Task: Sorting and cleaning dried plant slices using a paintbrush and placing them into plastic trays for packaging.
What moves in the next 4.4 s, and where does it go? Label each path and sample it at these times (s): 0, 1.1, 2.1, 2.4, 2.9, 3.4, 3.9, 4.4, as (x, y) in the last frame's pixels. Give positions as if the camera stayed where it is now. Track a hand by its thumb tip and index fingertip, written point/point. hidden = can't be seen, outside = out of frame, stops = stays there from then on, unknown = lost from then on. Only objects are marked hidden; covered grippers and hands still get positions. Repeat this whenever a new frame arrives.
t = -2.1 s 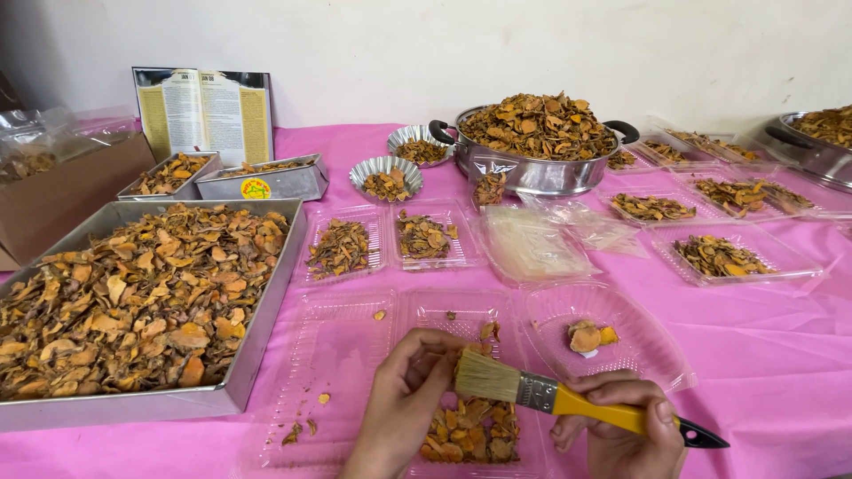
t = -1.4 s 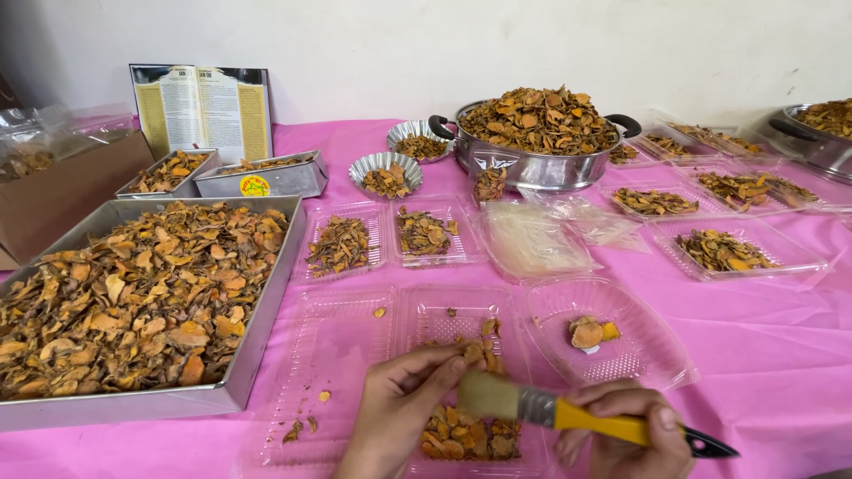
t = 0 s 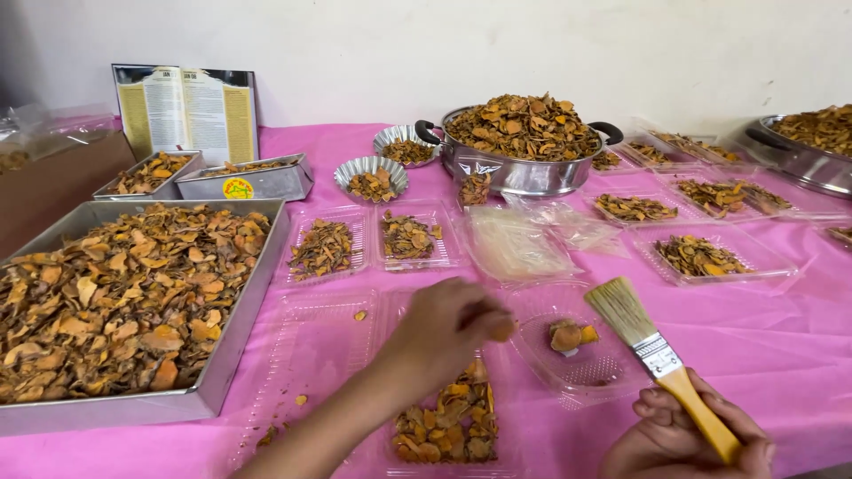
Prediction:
yellow-handled paintbrush: (672, 377) (629, 387) (565, 409) (564, 402) (563, 414) (572, 405) (553, 415) (553, 426)
dried orange plant slice: (499, 327) hidden (589, 339) stops
left hand: (506, 315)/(507, 331) (437, 391)/(442, 362) (438, 382)/(448, 370) (452, 382)/(450, 364) (447, 387)/(454, 350) (442, 389)/(449, 354) stops
right hand: (756, 447)/(708, 404) (735, 441)/(671, 406) (650, 407)/(593, 407) (646, 409)/(593, 405) (636, 411)/(583, 418) (648, 418)/(597, 423) (637, 413)/(579, 414) (634, 423)/(578, 426)

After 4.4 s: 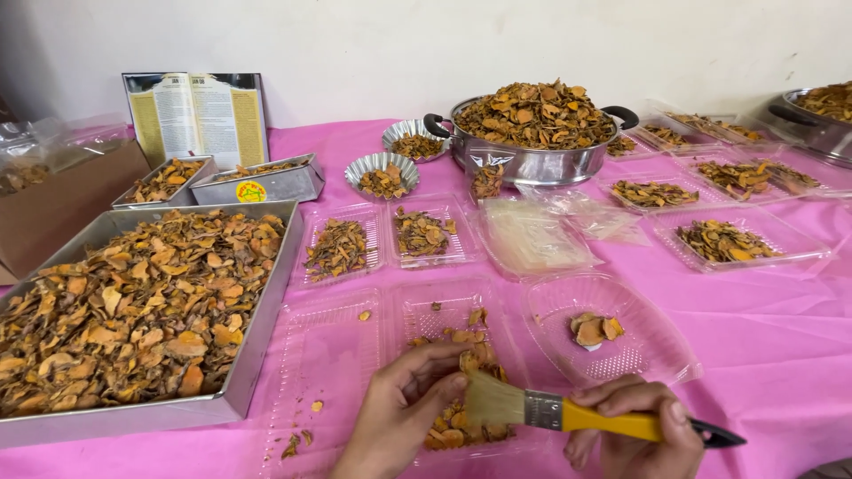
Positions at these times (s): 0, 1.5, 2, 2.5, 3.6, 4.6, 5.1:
yellow-handled paintbrush: (580, 416) (580, 415) (579, 408) (571, 408) (571, 434) (568, 440) (568, 406)
dried orange plant slice: (469, 365) (463, 364) (458, 386) (459, 361) (468, 368) (466, 376) (454, 377)
left hand: (467, 384)/(472, 350) (453, 378)/(465, 340) (452, 383)/(474, 358) (452, 379)/(466, 341) (464, 387)/(473, 343) (452, 382)/(466, 338) (443, 376)/(458, 360)
right hand: (665, 412)/(607, 416) (659, 406)/(600, 414) (660, 404)/(603, 407) (649, 407)/(594, 406) (655, 410)/(601, 422) (655, 415)/(593, 428) (648, 408)/(591, 404)

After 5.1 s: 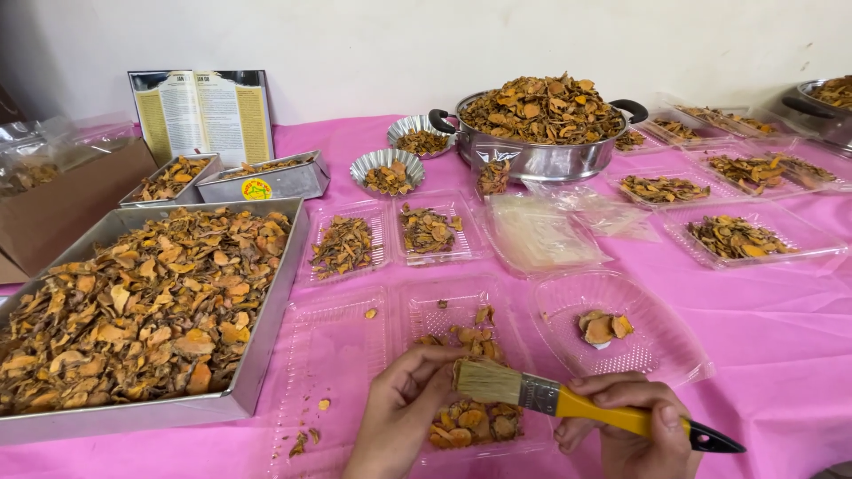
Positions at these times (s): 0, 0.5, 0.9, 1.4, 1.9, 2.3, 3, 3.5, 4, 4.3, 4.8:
yellow-handled paintbrush: (575, 404) (575, 394) (569, 407) (570, 403) (588, 390) (746, 369) (718, 370) (682, 375) (574, 391) (575, 397) (582, 402)
dried orange plant slice: (459, 374) (465, 354) (465, 355) (466, 353) (470, 352) (486, 325) (611, 350) stops
small dried plant slice: hidden hidden hidden hidden hidden hidden hidden hidden (466, 349) (465, 352) (467, 368)
left hand: (449, 373)/(464, 357) (446, 369)/(457, 345) (451, 368)/(458, 340) (451, 368)/(458, 334) (458, 370)/(466, 330) (477, 323)/(495, 307) (473, 397)/(480, 374) (461, 381)/(472, 376) (471, 368)/(469, 350) (470, 376)/(464, 346) (465, 391)/(472, 356)
right hand: (657, 407)/(599, 402) (657, 416)/(602, 398) (645, 415)/(580, 411) (642, 410)/(581, 406) (658, 405)/(595, 402) (827, 469)/(792, 408) (818, 471)/(768, 401) (793, 466)/(740, 401) (655, 408)/(600, 395) (660, 410)/(601, 399) (667, 410)/(604, 410)

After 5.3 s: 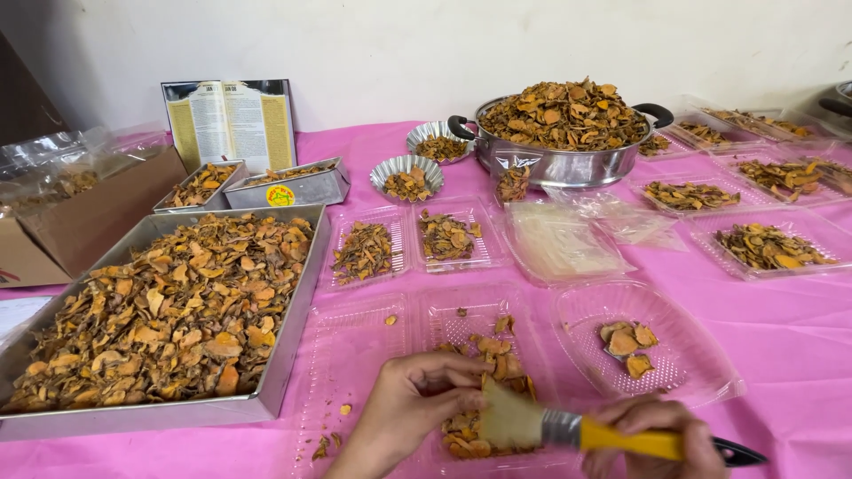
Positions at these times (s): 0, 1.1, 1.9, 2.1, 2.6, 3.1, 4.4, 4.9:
yellow-handled paintbrush: (599, 435) (607, 434) (608, 451) (603, 437) (597, 433) (640, 442) (620, 404) (625, 398)
small dried plant slice: (485, 383) (487, 380) (494, 383) (490, 378) (487, 384) hidden (592, 354) (592, 354)
left hand: (487, 404)/(491, 375) (484, 400)/(486, 368) (484, 407)/(495, 368) (488, 400)/(494, 365) (487, 402)/(494, 365) (607, 299)/(606, 284) (506, 360)/(509, 360) (503, 368)/(504, 342)
right hand: (693, 426)/(624, 429) (697, 422)/(635, 429) (702, 430)/(634, 437) (701, 425)/(634, 430) (682, 425)/(622, 439) (735, 432)/(663, 439) (707, 421)/(648, 405) (722, 436)/(660, 407)

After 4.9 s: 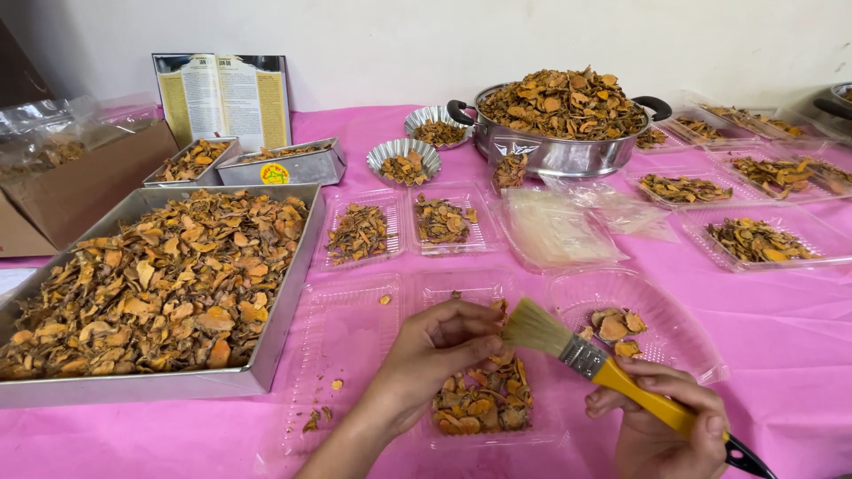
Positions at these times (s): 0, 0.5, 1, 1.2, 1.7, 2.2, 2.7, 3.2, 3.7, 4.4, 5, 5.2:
yellow-handled paintbrush: (615, 378) (617, 399) (618, 379) (619, 384) (617, 383) (623, 379) (611, 389) (614, 387) (625, 368) (608, 399) (630, 373) (631, 403)
left hand: (498, 347)/(500, 322) (496, 349)/(502, 323) (494, 351)/(500, 324) (495, 351)/(501, 326) (494, 351)/(500, 327) (492, 347)/(503, 336) (493, 350)/(502, 324) (498, 364)/(510, 322) (496, 364)/(509, 324) (496, 363)/(508, 323) (498, 361)/(511, 325) (504, 352)/(510, 314)
right hand: (707, 414)/(648, 387) (715, 409)/(643, 400) (714, 404)/(639, 400) (709, 403)/(637, 400) (712, 403)/(639, 402) (718, 401)/(654, 386) (703, 400)/(641, 391) (711, 400)/(649, 389) (718, 399)/(648, 394) (705, 397)/(635, 398) (714, 401)/(648, 402) (741, 411)/(665, 413)

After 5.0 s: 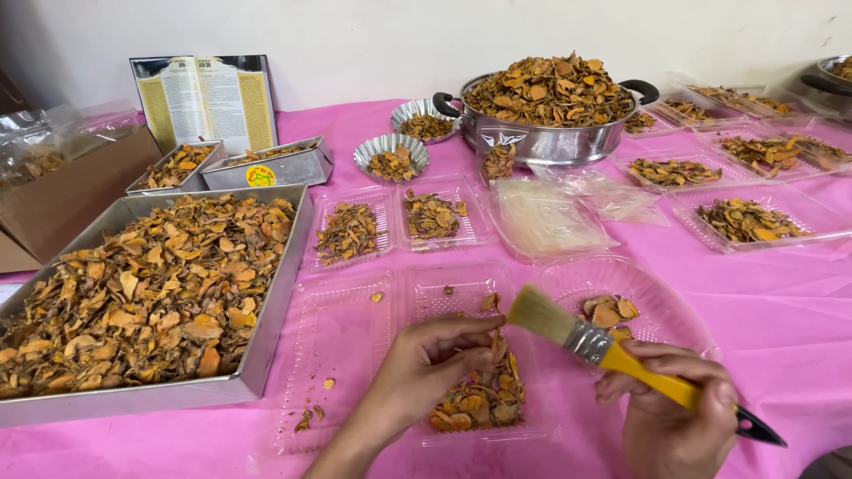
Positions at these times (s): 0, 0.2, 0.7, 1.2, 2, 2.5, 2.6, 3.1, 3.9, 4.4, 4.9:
yellow-handled paintbrush: (620, 362) (623, 392) (735, 362) (693, 370) (613, 385) (608, 379) (611, 379) (620, 381) (623, 393) (624, 383) (634, 376)
dried orange plant slice: (497, 339) (492, 326) (605, 314) stops
dried orange plant slice: hidden hidden hidden hidden (489, 341) (489, 336) (492, 336) (494, 352) (498, 357) stops
left hand: (488, 356)/(500, 319) (493, 347)/(499, 307) (610, 269)/(612, 259) (487, 369)/(494, 352) (480, 344)/(489, 336) (493, 362)/(483, 333) (492, 364)/(490, 316) (488, 368)/(495, 328) (496, 380)/(506, 342) (494, 376)/(505, 338) (491, 372)/(505, 335)
right hand: (706, 387)/(639, 391) (733, 395)/(658, 401) (835, 445)/(769, 387) (813, 450)/(742, 392) (728, 404)/(648, 391) (717, 410)/(644, 383) (720, 410)/(641, 389) (739, 414)/(667, 407) (752, 409)/(665, 392) (749, 416)/(667, 401) (743, 391)/(662, 395)

